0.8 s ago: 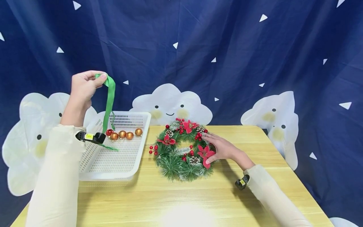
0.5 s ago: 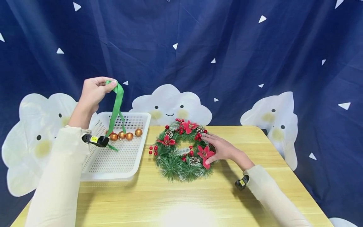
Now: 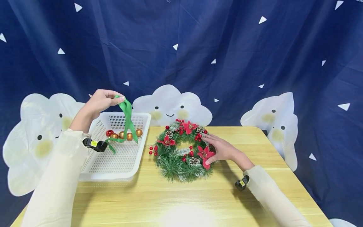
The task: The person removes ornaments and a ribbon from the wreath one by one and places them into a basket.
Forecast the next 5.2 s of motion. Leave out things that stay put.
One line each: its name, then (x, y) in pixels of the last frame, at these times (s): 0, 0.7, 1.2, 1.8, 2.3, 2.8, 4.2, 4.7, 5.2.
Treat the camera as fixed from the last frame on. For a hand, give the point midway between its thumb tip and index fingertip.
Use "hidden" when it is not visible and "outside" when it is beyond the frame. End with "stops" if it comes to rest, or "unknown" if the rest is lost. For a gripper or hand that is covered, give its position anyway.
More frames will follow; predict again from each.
green satin ribbon: (128, 118) (122, 132) (121, 138) (120, 144) (119, 147) hidden (120, 150) stops
left hand: (124, 99) (116, 112) (113, 121) (111, 130) (111, 131) unknown

